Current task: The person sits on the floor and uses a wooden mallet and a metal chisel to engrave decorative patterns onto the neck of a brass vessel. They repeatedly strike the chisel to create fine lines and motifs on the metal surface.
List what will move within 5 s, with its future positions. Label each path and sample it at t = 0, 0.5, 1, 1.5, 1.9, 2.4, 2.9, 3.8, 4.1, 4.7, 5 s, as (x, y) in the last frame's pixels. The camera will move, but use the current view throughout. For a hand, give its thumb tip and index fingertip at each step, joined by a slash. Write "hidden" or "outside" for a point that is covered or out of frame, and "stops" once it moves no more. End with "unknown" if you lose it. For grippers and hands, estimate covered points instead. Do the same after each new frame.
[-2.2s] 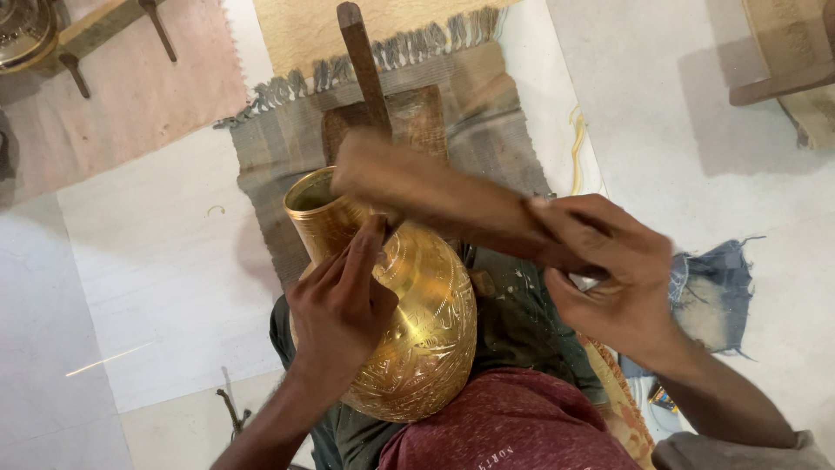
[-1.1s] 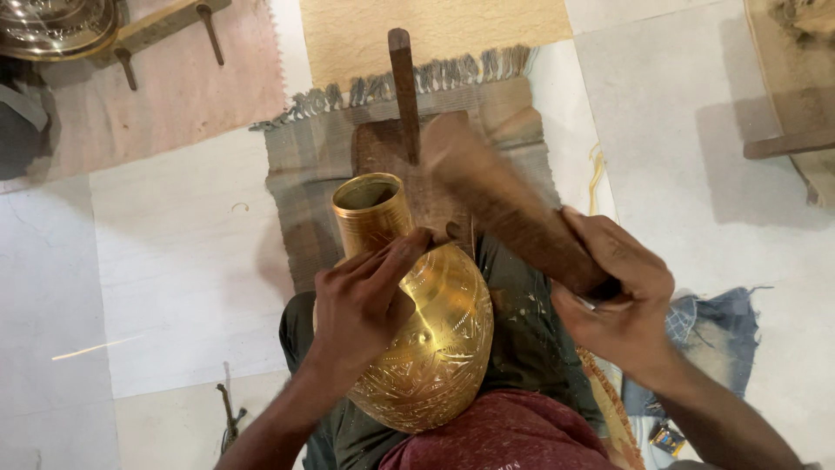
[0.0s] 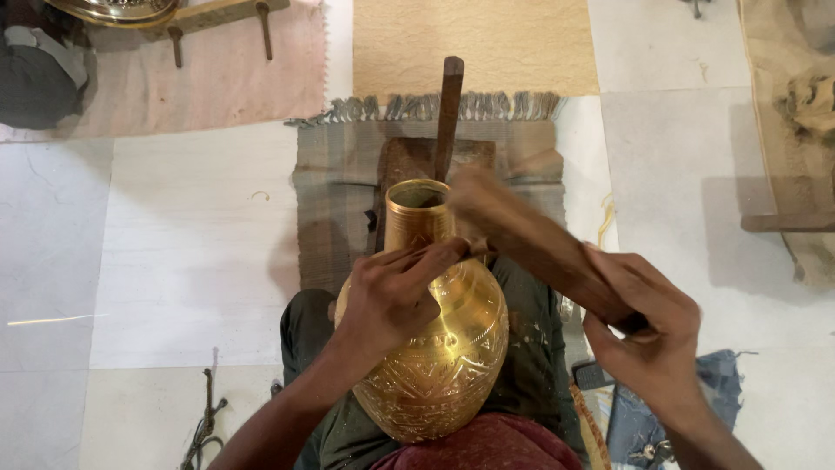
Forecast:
wooden mallet stick: (545, 252) (544, 259) (639, 240) (602, 276) (643, 276) (640, 280) (608, 285) (596, 282) (650, 293) (598, 298) (582, 283)
small metal chisel: (465, 249) (464, 255) (477, 249) (489, 245) (489, 247) (497, 248) (489, 253) (482, 253) (472, 255) (474, 262) (457, 261)
left hand: (421, 271)/(457, 244) (426, 271)/(466, 248) (435, 264)/(463, 237) (447, 261)/(475, 231) (465, 262)/(476, 232) (484, 280)/(485, 243) (481, 270)/(484, 243) (455, 252)/(472, 239) (454, 263)/(462, 243) (451, 251)/(467, 244) (444, 249)/(459, 243)
right hand: (584, 313)/(591, 250) (590, 309)/(597, 251) (621, 325)/(628, 268) (627, 331)/(636, 274) (635, 331)/(642, 273) (656, 330)/(672, 278) (662, 341)/(667, 286) (664, 336)/(664, 284) (657, 337)/(674, 281) (662, 335)/(652, 278) (672, 328)/(670, 278)

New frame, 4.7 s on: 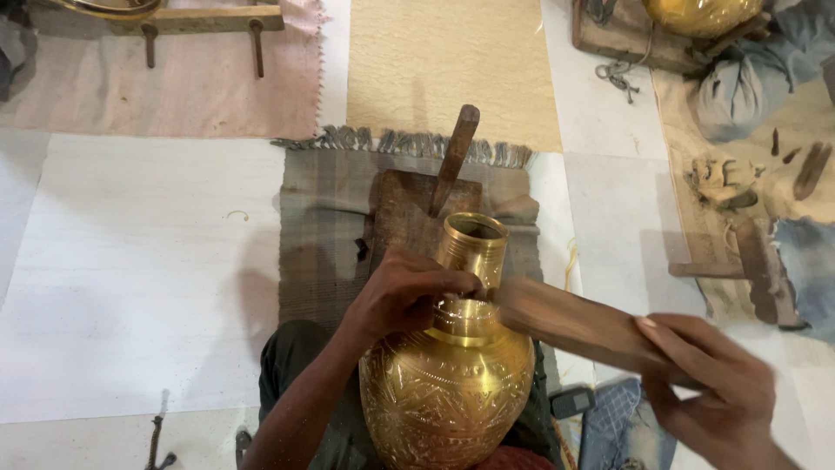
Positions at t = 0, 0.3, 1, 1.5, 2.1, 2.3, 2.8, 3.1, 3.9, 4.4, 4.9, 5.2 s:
wooden mallet stick: (594, 330) (577, 317) (648, 323) (589, 309) (583, 310) (591, 293) (589, 304) (644, 301) (524, 383) (514, 360) (522, 363) (520, 363)
small metal chisel: (480, 295) (466, 293) (470, 291) (461, 289) (453, 288) (450, 285) (447, 283) (356, 227) (359, 234) (327, 232) (373, 215) (343, 232)
left hand: (454, 284)/(476, 277) (449, 281)/(472, 276) (460, 298)/(467, 277) (458, 310)/(475, 285) (454, 289)/(471, 278) (453, 288)/(459, 275) (456, 275)/(465, 268) (375, 243)/(359, 210) (373, 240)/(370, 188) (343, 248)/(334, 212) (381, 228)/(390, 180) (356, 253)/(347, 215)
right hand: (648, 364)/(646, 313) (655, 358)/(660, 313) (662, 345)/(657, 305) (685, 359)/(660, 307) (690, 345)/(668, 296) (697, 340)/(661, 287) (706, 333)/(669, 285) (590, 339)/(586, 327) (474, 402)/(474, 374) (481, 378)/(473, 366) (478, 418)/(478, 399) (484, 394)/(479, 380)

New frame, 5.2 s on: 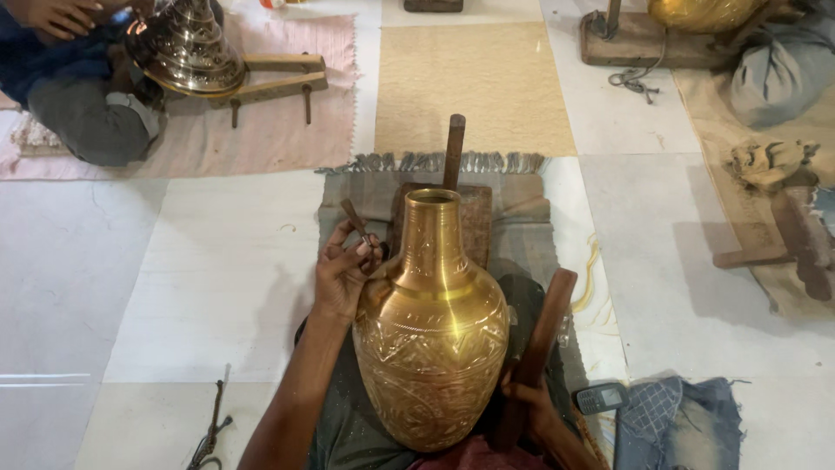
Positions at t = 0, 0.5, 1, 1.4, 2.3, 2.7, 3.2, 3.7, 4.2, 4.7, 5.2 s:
wooden mallet stick: (536, 352) (532, 340) (532, 339) (530, 344) (531, 309) (550, 267) (530, 262) (547, 243) (538, 266) (580, 237) (555, 269)
small metal chisel: (357, 225) (302, 265) (283, 330) (278, 309) (459, 255) (459, 255) (458, 257) (458, 264) (462, 264) (463, 266) (471, 266)
left hand: (367, 240)/(362, 212) (316, 260)/(307, 250) (285, 316)/(269, 310) (306, 314)/(290, 302) (441, 290)/(459, 254) (441, 286)/(455, 261) (437, 287)/(456, 255) (429, 298)/(452, 264) (436, 297)/(462, 251) (447, 297)/(466, 260) (442, 298)/(465, 259)
right hand: (499, 381)/(497, 369) (502, 351)/(495, 346) (506, 348)/(495, 353) (506, 353)/(494, 348) (536, 366)/(546, 319) (579, 329)/(561, 275) (573, 309)/(554, 253) (579, 303)/(567, 244) (584, 309)/(568, 252) (589, 315)/(571, 270) (587, 315)/(573, 258)

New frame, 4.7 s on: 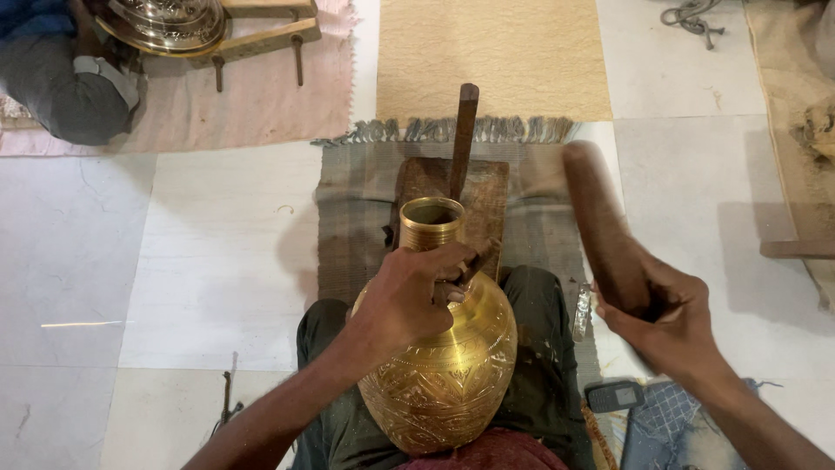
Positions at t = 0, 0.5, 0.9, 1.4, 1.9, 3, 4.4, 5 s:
wooden mallet stick: (607, 232) (575, 269) (576, 270) (572, 269) (590, 255) (558, 281) (596, 274) (606, 274)
left hand: (453, 304)/(475, 264) (448, 302)/(473, 260) (451, 304)/(478, 260) (465, 302)/(473, 263) (446, 305)/(469, 267) (427, 319)/(454, 263) (454, 298)/(460, 256) (439, 279)/(465, 262)
right hand: (609, 319)/(593, 271) (607, 322)/(597, 259) (610, 325)/(598, 263) (604, 320)/(599, 259) (598, 320)/(600, 258) (591, 331)/(590, 277) (603, 317)/(605, 263) (603, 318)/(606, 265)

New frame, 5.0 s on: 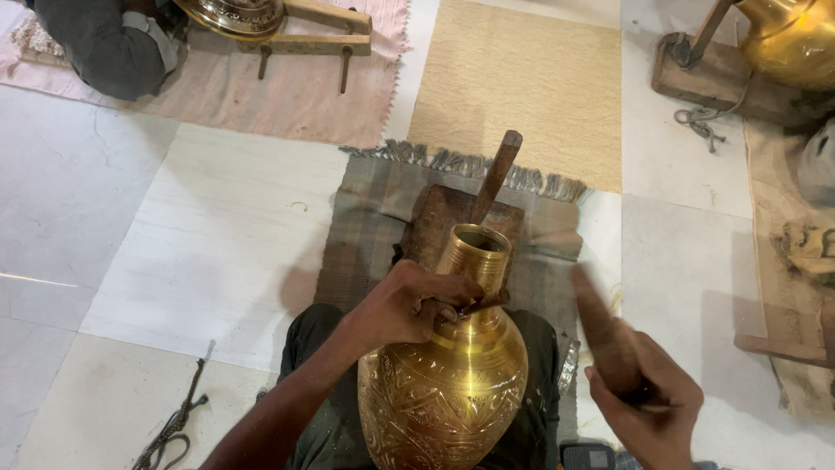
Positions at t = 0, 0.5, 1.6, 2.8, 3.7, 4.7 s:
wooden mallet stick: (608, 333) (588, 324) (589, 322) (640, 319) (651, 311) (609, 315)
left hand: (447, 306)/(479, 294) (431, 301)/(471, 292) (444, 316)/(484, 289) (465, 311)/(488, 288) (455, 303)/(495, 285) (475, 304)/(497, 290)
right hand: (597, 375)/(611, 323) (607, 370)/(619, 320) (622, 367)/(633, 315) (639, 369)/(629, 313) (655, 366)/(645, 306) (656, 350)/(649, 297)

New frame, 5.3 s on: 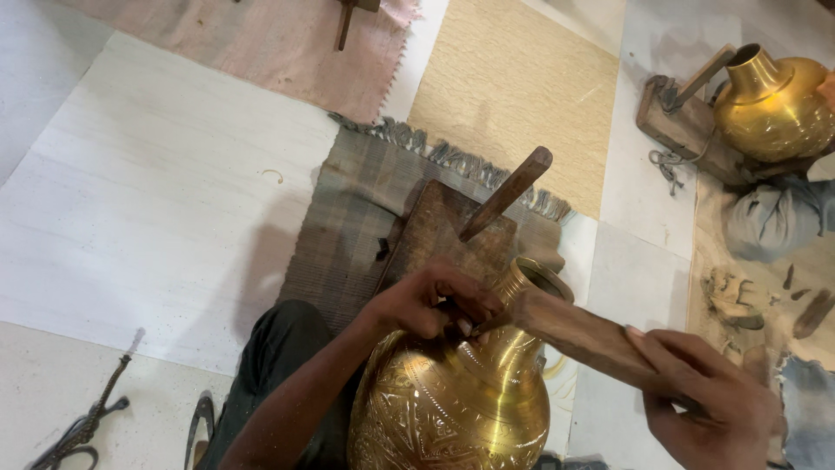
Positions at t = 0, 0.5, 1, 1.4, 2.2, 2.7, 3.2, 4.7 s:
wooden mallet stick: (603, 346) (678, 328) (682, 323) (601, 331) (560, 379) (497, 312) (450, 289) (431, 238)
small metal chisel: (493, 322) (485, 319) (488, 321) (486, 315) (472, 304) (443, 320) (436, 342) (447, 328)
left hand: (467, 324)/(499, 312) (464, 327)/(498, 305) (472, 326)/(497, 313) (470, 319)/(492, 313) (477, 335)/(493, 319) (426, 341)/(451, 315) (423, 349)/(445, 332) (430, 353)/(451, 322)
right hand: (647, 385)/(652, 332) (645, 370)/(660, 322) (655, 379)/(670, 337) (653, 376)/(660, 329) (509, 420)/(523, 397) (523, 397)/(533, 363) (594, 377)/(599, 343) (570, 347)/(572, 320)

